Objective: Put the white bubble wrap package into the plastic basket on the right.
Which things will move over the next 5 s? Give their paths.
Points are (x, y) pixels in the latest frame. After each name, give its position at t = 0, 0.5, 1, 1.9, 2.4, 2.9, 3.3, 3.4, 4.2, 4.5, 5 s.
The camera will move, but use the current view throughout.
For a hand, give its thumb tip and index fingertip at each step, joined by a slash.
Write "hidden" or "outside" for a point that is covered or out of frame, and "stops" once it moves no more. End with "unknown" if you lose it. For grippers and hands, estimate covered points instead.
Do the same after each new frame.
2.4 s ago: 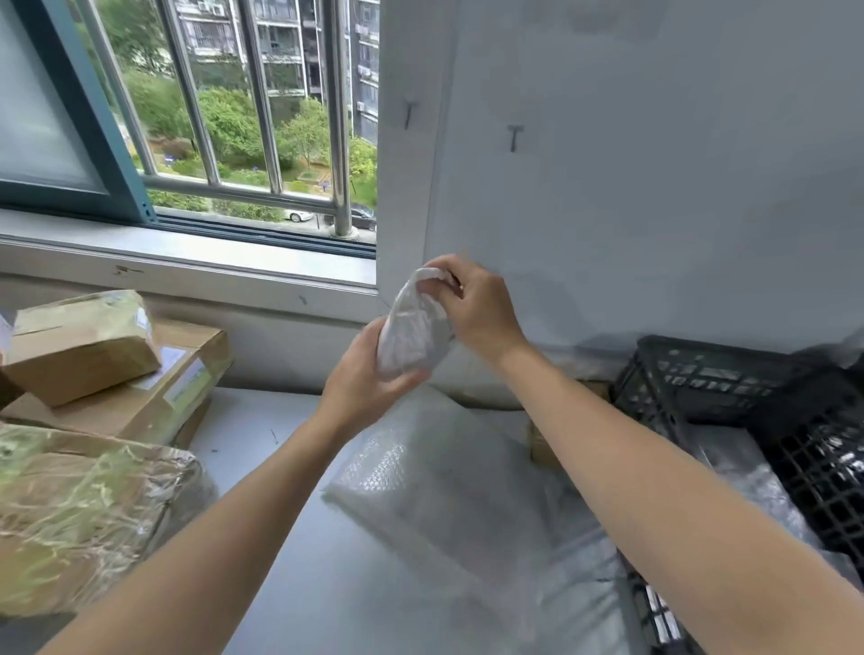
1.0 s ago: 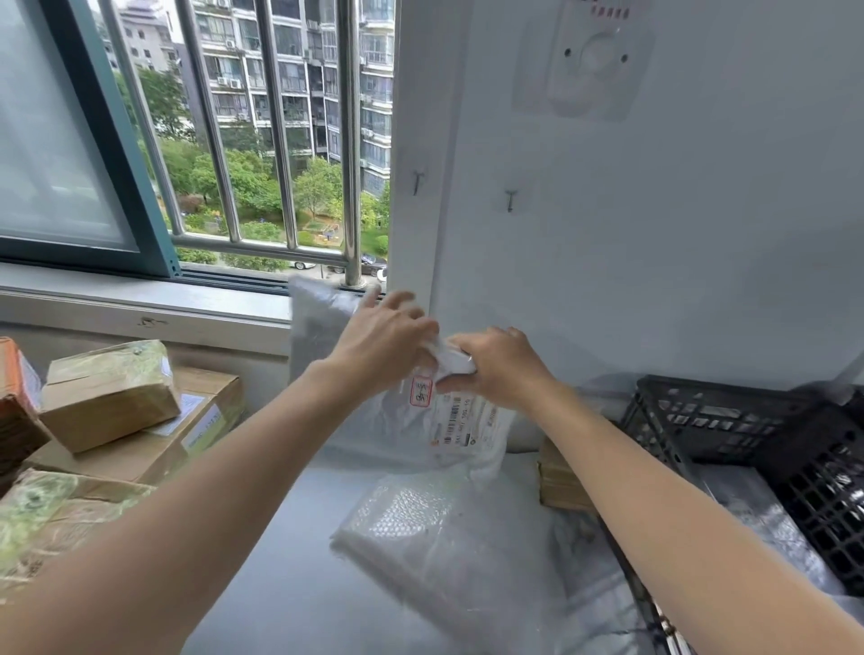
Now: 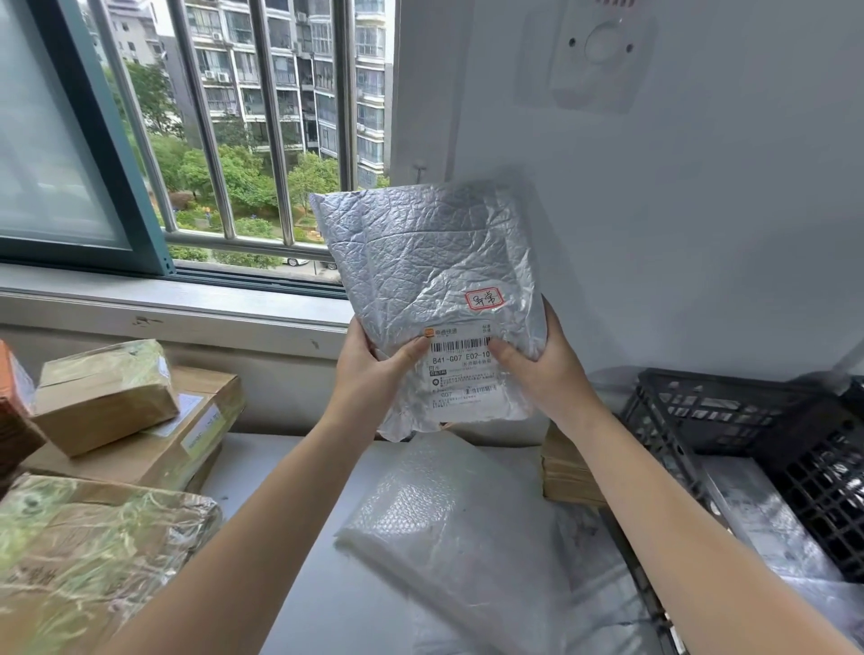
crinkled silver-white padded mailer: (435, 305) (406, 299) (388, 271) (395, 332) (776, 478) outside outside outside outside outside outside
left hand: (433, 342)/(400, 311) (408, 346)/(376, 305) (391, 347)/(352, 285) (413, 379)/(381, 337) (689, 456)/(635, 398) outside outside outside outside outside outside
right hand: (485, 340)/(514, 292) (469, 331)/(494, 283) (458, 356)/(489, 275) (510, 343)/(548, 321) (852, 476)/outside outside outside outside outside outside outside

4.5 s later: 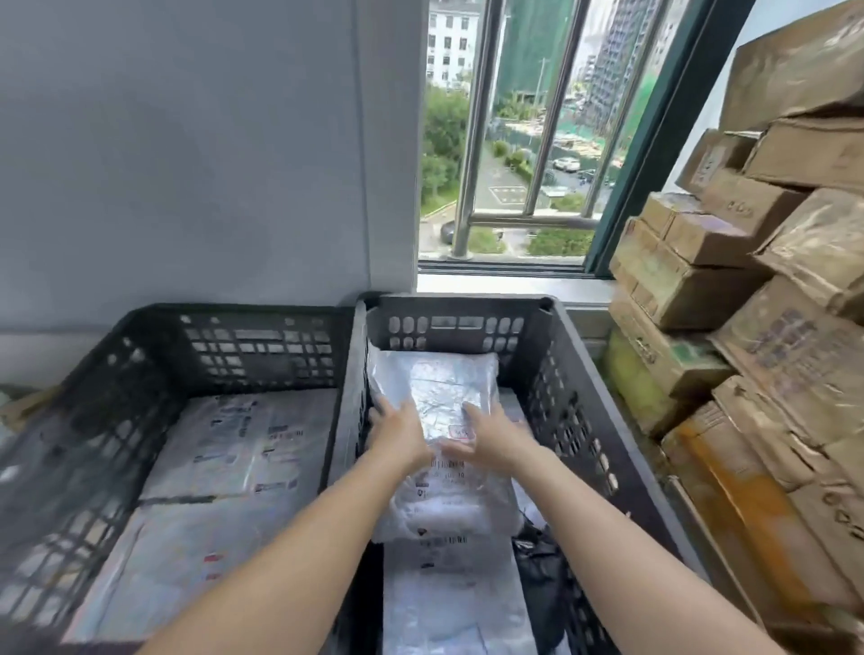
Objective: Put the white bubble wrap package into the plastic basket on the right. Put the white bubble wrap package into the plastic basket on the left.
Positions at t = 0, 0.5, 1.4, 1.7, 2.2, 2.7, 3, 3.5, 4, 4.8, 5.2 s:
crinkled silver-white padded mailer: (439, 439) (444, 441) (440, 459) (440, 459) (440, 459) hidden hidden hidden hidden hidden hidden
left hand: (432, 455)/(405, 398) (433, 489)/(425, 405) (414, 357)/(397, 285) (240, 371)/(205, 286) outside outside outside outside outside outside outside
right hand: (437, 445)/(467, 405) (447, 480)/(449, 409) (432, 369)/(437, 300) (272, 381)/(279, 289) outside outside outside outside outside outside outside

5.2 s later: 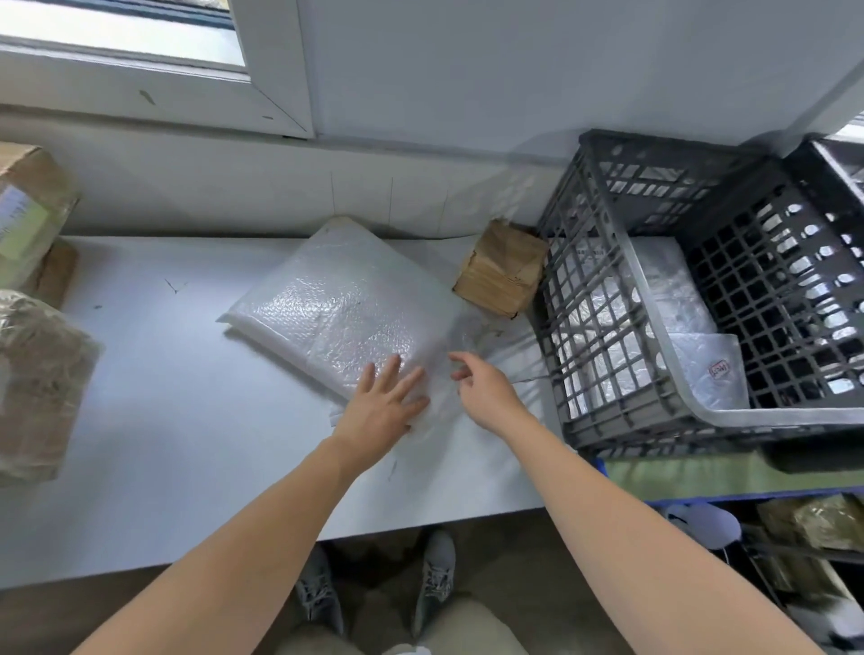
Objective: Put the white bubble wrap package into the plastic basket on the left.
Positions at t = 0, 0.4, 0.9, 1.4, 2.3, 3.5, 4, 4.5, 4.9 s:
translucent bubble wrap package: (351, 313) (358, 282) (355, 241) (321, 198) (359, 177) (372, 206) (363, 192) (378, 182) (394, 166)
left hand: (401, 425)/(424, 400) (394, 332)/(412, 322) (373, 260)/(357, 176) (284, 86)/(282, 52) (204, 51)/(194, 74) (298, 72)/outside (204, 129)/(71, 130) (266, 171)/(212, 142) (284, 170)/(213, 126)
right hand: (466, 380)/(449, 356) (431, 367)/(427, 325) (426, 208)/(427, 210) (381, 161)/(416, 113) (424, 132)/(435, 140) (391, 141)/(432, 116) (463, 98)/(472, 107) (462, 82)/(501, 60) (489, 30)/(532, 9)

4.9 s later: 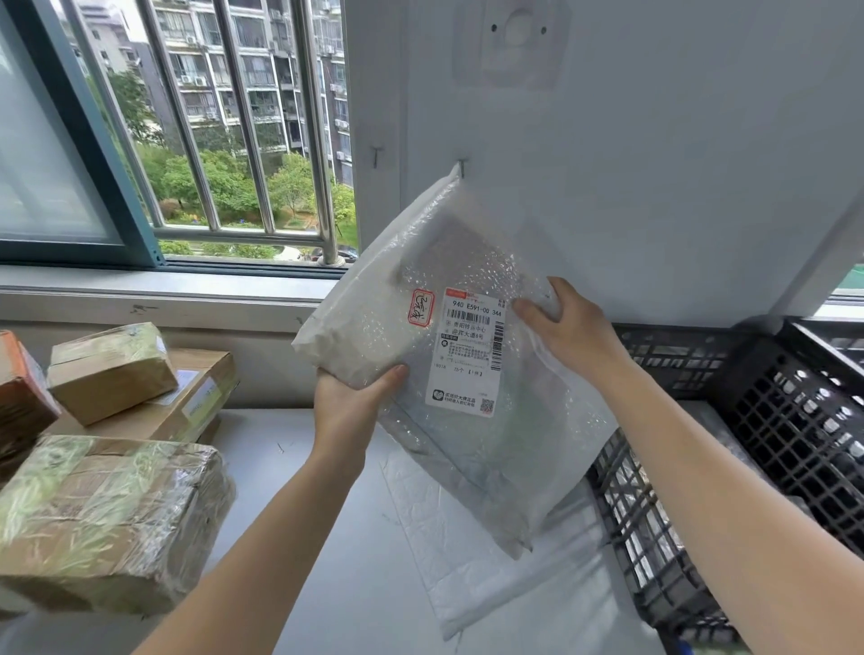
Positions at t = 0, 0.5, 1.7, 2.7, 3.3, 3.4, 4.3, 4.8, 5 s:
translucent bubble wrap package: (459, 358) (468, 341) (444, 327) outside (808, 469) (793, 465) (717, 498) (720, 474) (720, 474)
left hand: (404, 370)/(365, 347) (416, 359)/(372, 333) (393, 340)/(359, 317) (851, 367)/(737, 306) (805, 447)/(701, 392) (792, 454)/(699, 404) (692, 524)/(659, 446) (714, 508)/(668, 436) (718, 439)/(678, 375)
right hand: (516, 298)/(539, 280) (534, 282)/(560, 262) (508, 266)/(535, 252) outside (812, 429)/(817, 420) (798, 432)/(806, 423) (705, 504)/(684, 441) (716, 482)/(696, 427) (717, 434)/(699, 385)

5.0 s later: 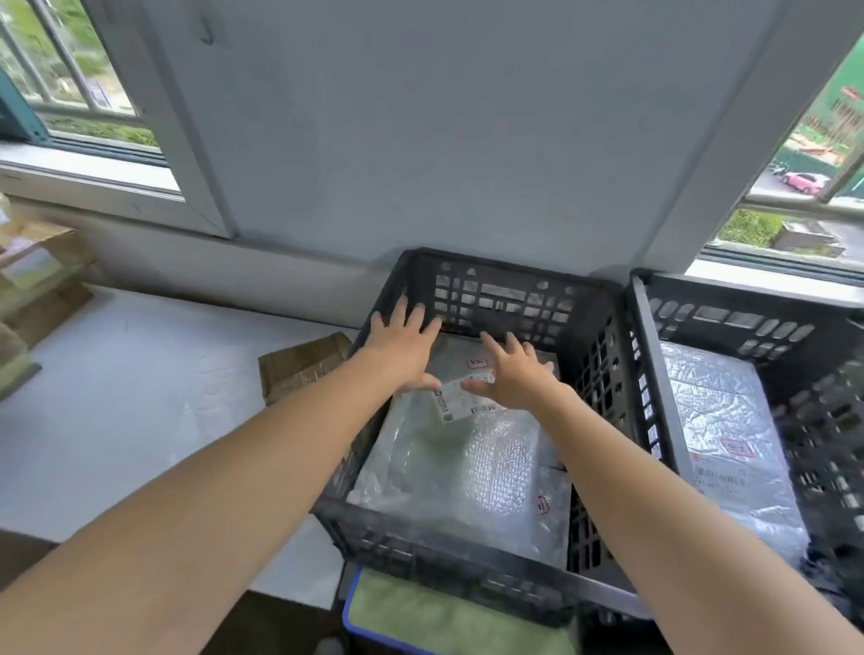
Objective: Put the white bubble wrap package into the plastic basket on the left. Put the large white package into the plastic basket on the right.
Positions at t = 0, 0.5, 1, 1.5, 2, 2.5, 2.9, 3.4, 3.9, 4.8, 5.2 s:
large flat white mailer: (236, 398) (236, 398) (236, 398) (236, 398) (175, 389) (205, 359) (198, 326) (163, 280) (108, 272) (35, 261) (95, 242)
small taped brown cardboard box: (302, 367) (302, 367) (302, 367) (259, 368) (208, 357) (126, 346) (90, 346) (39, 347) stops
left hand: (442, 384)/(436, 311) (330, 310)/(313, 242) (229, 376)/(232, 310) (236, 402)/(241, 341) (208, 400)/(225, 334) (161, 379)/(157, 330) (128, 382)/(128, 331) (201, 359)/(217, 299) (157, 254)/(162, 251) (163, 234)/(174, 233) (168, 209)/(184, 209)
right hand: (459, 382)/(484, 329) (340, 291)/(363, 237) (261, 345)/(293, 308) (277, 373)/(311, 353) (267, 391)/(297, 386) (302, 344)/(311, 352) (295, 317)/(302, 321) (279, 267)/(297, 253) (251, 230)/(278, 207) (168, 195)/(168, 169) (239, 220)/(258, 223)

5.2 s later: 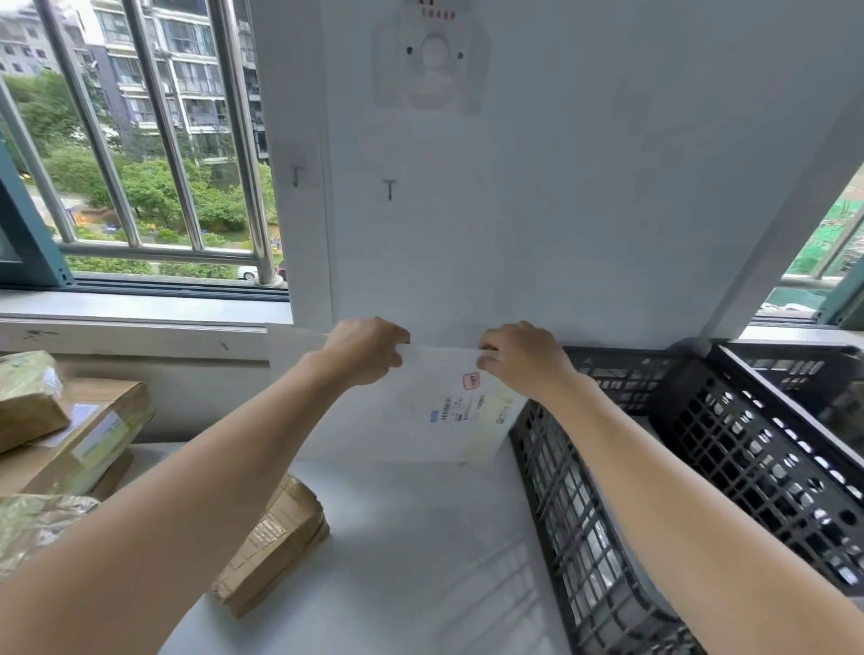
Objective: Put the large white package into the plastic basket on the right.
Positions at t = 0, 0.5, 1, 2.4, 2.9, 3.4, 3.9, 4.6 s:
large flat white mailer: (398, 398) (429, 347) (448, 324) (455, 278) (757, 340) outside outside outside
left hand: (393, 350)/(400, 347) (423, 329)/(399, 263) (399, 346)/(345, 319) (402, 310)/(369, 292) (640, 345)/(588, 317) outside outside outside/(849, 504)
right hand: (479, 352)/(483, 351) (513, 321)/(508, 326) (541, 331)/(545, 332) (535, 324)/(598, 291) (795, 386)/outside outside outside outside

